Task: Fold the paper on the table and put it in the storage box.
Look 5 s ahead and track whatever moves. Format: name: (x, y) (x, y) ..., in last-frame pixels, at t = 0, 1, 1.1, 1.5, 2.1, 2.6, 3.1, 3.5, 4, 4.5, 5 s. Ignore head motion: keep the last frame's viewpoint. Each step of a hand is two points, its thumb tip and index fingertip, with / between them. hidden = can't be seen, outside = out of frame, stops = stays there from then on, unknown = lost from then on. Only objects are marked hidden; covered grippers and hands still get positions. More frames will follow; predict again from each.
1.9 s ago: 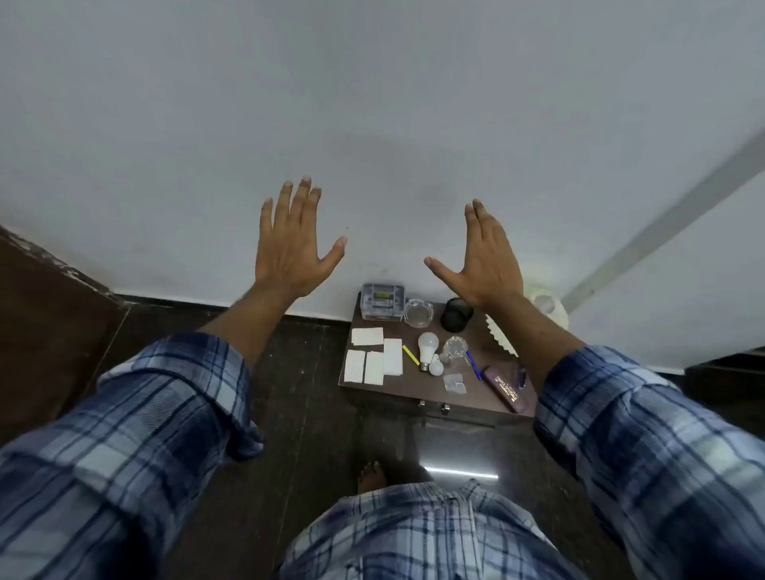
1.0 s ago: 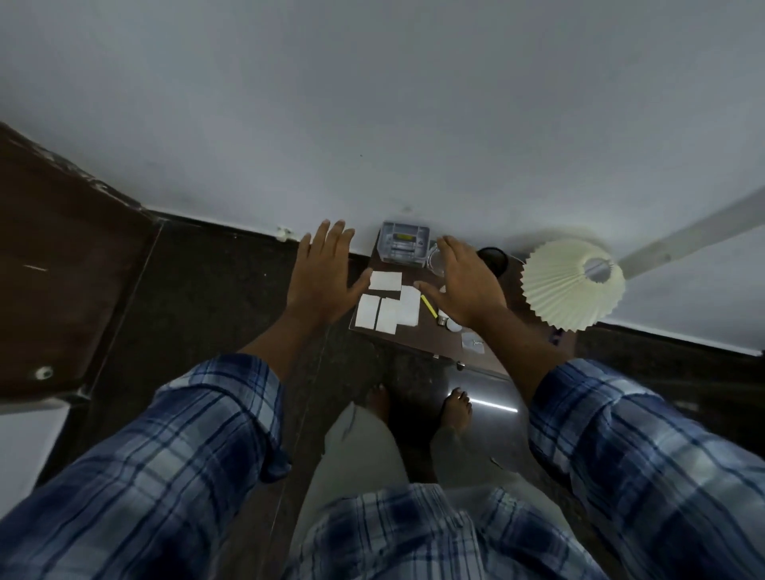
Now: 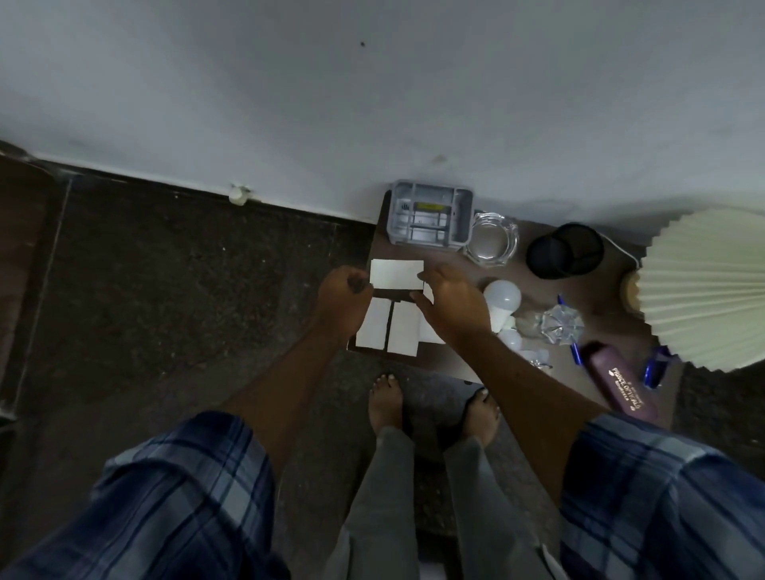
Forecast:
white folded paper: (397, 274) (378, 270) (379, 270) (380, 272) (437, 222) (440, 170) (435, 174) (437, 176) (436, 182) (433, 189) (430, 191)
left hand: (368, 288)/(367, 284) (362, 272)/(361, 268) (360, 274)/(360, 271) (360, 280)/(360, 275) (420, 248)/(414, 234) (432, 170)/(423, 161) (422, 174)/(417, 167) (425, 177)/(420, 171) (420, 184)/(423, 173) (407, 180)/(415, 172) (399, 207)/(401, 197)
right hand: (415, 293)/(423, 277) (386, 280)/(392, 265) (387, 282)/(393, 264) (394, 283)/(406, 267) (445, 235)/(446, 244) (448, 175)/(453, 176) (442, 177)/(447, 175) (441, 182)/(445, 173) (441, 185)/(444, 181) (441, 191)/(444, 180) (446, 200)/(450, 186)

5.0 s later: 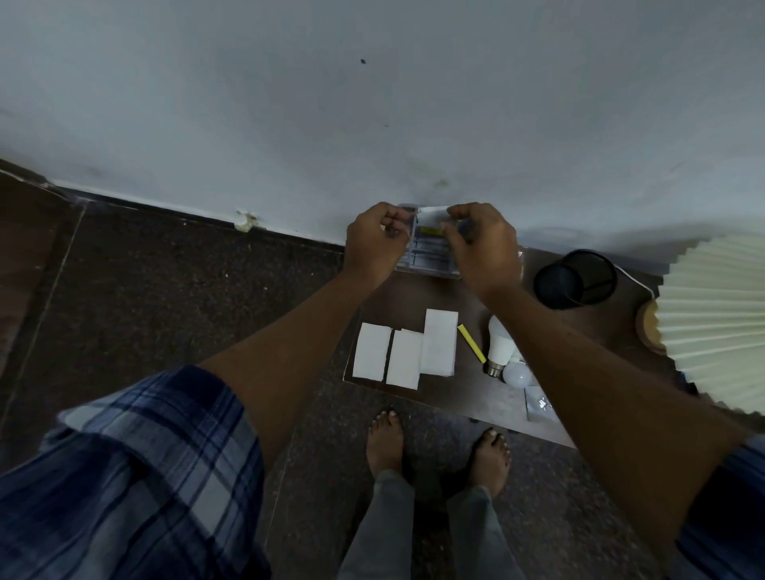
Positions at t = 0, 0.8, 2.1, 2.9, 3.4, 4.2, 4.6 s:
white folded paper: (372, 352) (372, 352) (361, 342) (408, 298) (444, 225) (435, 229) (436, 233)
left hand: (401, 230)/(404, 220) (358, 330)/(357, 322) (353, 328)/(347, 326) (398, 288)/(397, 281) (431, 217)/(428, 207) (423, 223)/(418, 214) (422, 233)/(422, 224)
right hand: (450, 224)/(454, 210) (395, 322)/(401, 315) (369, 344)/(378, 321) (411, 299)/(416, 297) (454, 227)/(463, 237) (442, 234)/(455, 242) (444, 237)/(443, 238)

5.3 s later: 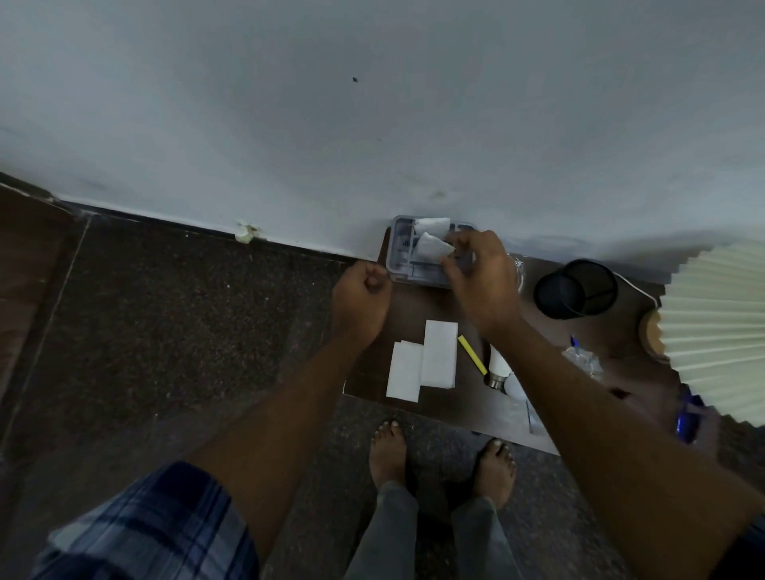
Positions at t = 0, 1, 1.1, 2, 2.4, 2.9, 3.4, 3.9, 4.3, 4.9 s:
white folded paper: (405, 371) (403, 366) (395, 363) (365, 348) (382, 327) (408, 256) (400, 221) (398, 235) (394, 246) (394, 245)
left hand: (384, 286)/(385, 282) (364, 344)/(355, 334) (361, 342)/(355, 335) (353, 342)/(349, 336) (369, 323)/(371, 313) (395, 266)/(398, 248) (386, 240)/(395, 214) (390, 254)/(394, 232) (373, 262)/(376, 240) (387, 320)/(389, 306)
right hand: (445, 257)/(452, 240) (399, 366)/(405, 339) (391, 364)/(396, 335) (367, 341)/(377, 319) (382, 325)/(386, 318) (409, 255)/(415, 266) (396, 255)/(390, 221) (391, 267)/(393, 240) (379, 277)/(388, 245) (417, 313)/(423, 285)

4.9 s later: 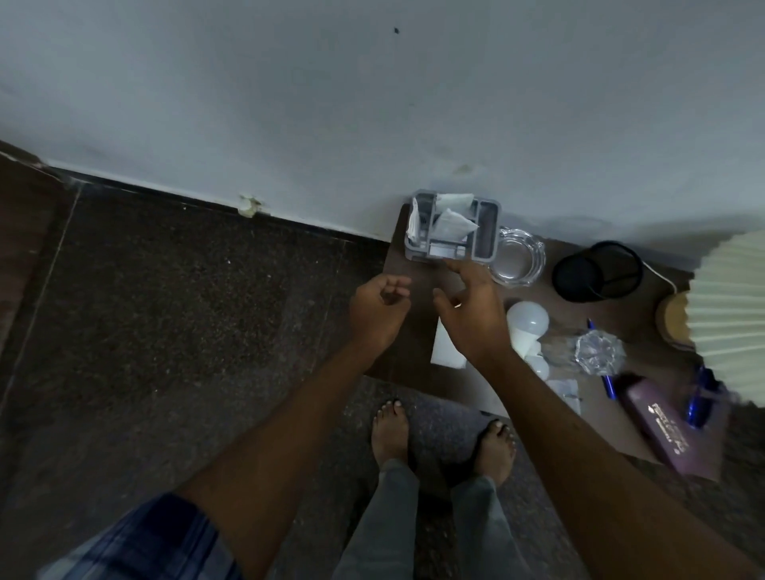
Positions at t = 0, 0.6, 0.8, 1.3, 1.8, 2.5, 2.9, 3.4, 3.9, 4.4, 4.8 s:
white folded paper: (448, 343) (448, 343) (460, 338) (433, 330) (388, 319) (380, 314) (413, 309) (510, 258) (541, 209) (527, 197) (509, 212)
left hand: (405, 299)/(407, 285) (435, 340)/(434, 324) (435, 343)/(435, 327) (409, 327)/(408, 315) (376, 315)/(367, 304) (372, 308)/(370, 303) (400, 302)/(398, 295) (478, 270)/(482, 249) (487, 243)/(514, 201) (476, 233)/(507, 197) (470, 239)/(495, 215)
right hand: (438, 292)/(444, 263) (454, 343)/(456, 314) (455, 343)/(455, 314) (437, 340)/(434, 312) (397, 329)/(393, 300) (385, 314)/(399, 289) (425, 306)/(432, 320) (499, 258)/(496, 277) (523, 250)/(522, 207) (512, 241)/(523, 199) (493, 256)/(491, 216)

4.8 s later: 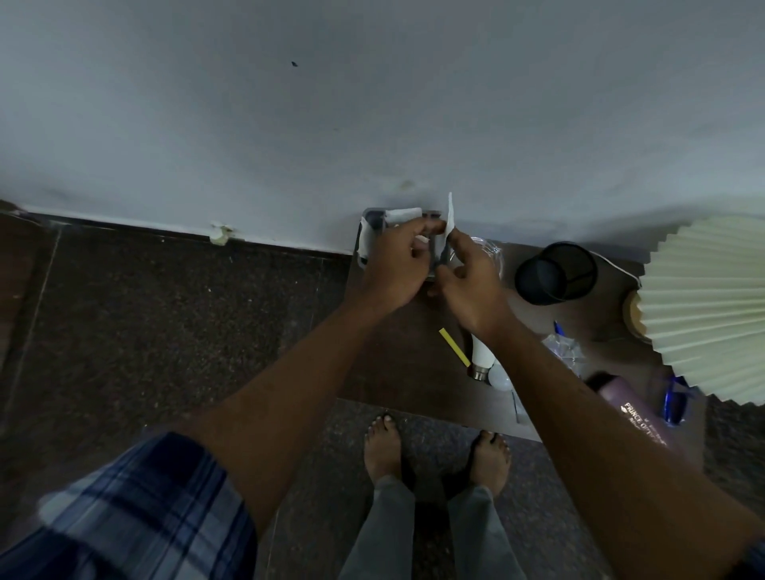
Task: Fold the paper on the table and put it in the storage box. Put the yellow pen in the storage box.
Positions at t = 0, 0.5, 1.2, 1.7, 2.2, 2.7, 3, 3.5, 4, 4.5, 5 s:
yellow pen: (454, 347) (454, 347) (454, 347) (449, 341) (435, 335) (409, 302) (413, 253) (407, 263) (406, 261) (416, 262) (416, 262)
left hand: (419, 253)/(442, 227) (422, 260)/(435, 231) (436, 347)/(440, 325) (434, 345)/(438, 325) (423, 340)/(432, 328) (403, 315)/(398, 304) (406, 301)/(397, 280) (405, 306)/(410, 294) (399, 312)/(405, 304) (423, 320)/(428, 316) (475, 337)/(480, 338)
right hand: (441, 268)/(436, 228) (440, 274)/(446, 228) (448, 341)/(454, 334) (461, 354)/(459, 349) (443, 342)/(446, 334) (428, 300)/(427, 288) (422, 249)/(423, 238) (410, 256)/(414, 253) (410, 261)/(413, 260) (425, 286)/(430, 286) (491, 323)/(493, 323)

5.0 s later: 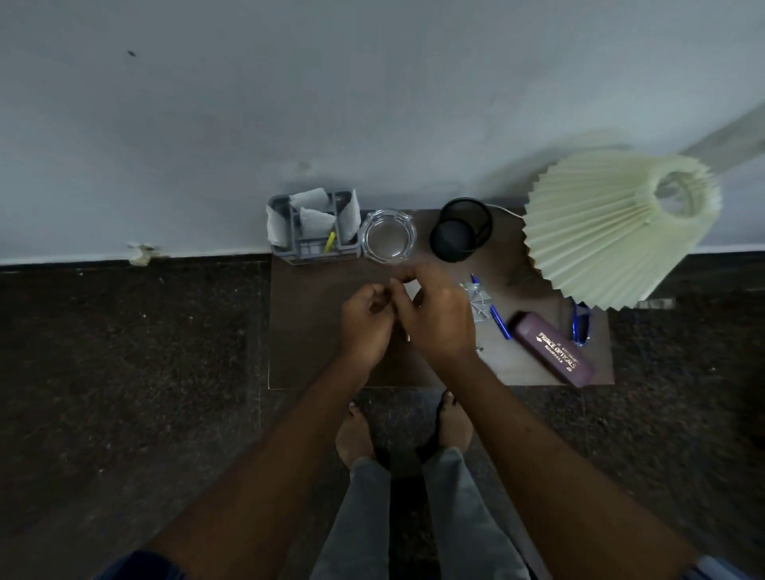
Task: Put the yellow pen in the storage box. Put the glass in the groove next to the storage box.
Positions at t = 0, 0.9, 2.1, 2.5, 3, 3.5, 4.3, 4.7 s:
clear drinking glass: (476, 303) (464, 303) (457, 311) (436, 302) (404, 223) (393, 223) stops
left hand: (393, 300)/(398, 301) (457, 293)/(457, 286) (447, 288)/(456, 296) (441, 291)/(435, 261) (406, 255)/(387, 199) (399, 241)/(387, 200) (387, 240)/(373, 191) (392, 247)/(386, 209)
right hand: (397, 281)/(400, 282) (474, 291)/(473, 287) (476, 322)/(485, 289) (432, 319)/(448, 261) (391, 251)/(415, 199) (379, 247)/(404, 201) (374, 245)/(404, 197) (388, 250)/(416, 205)

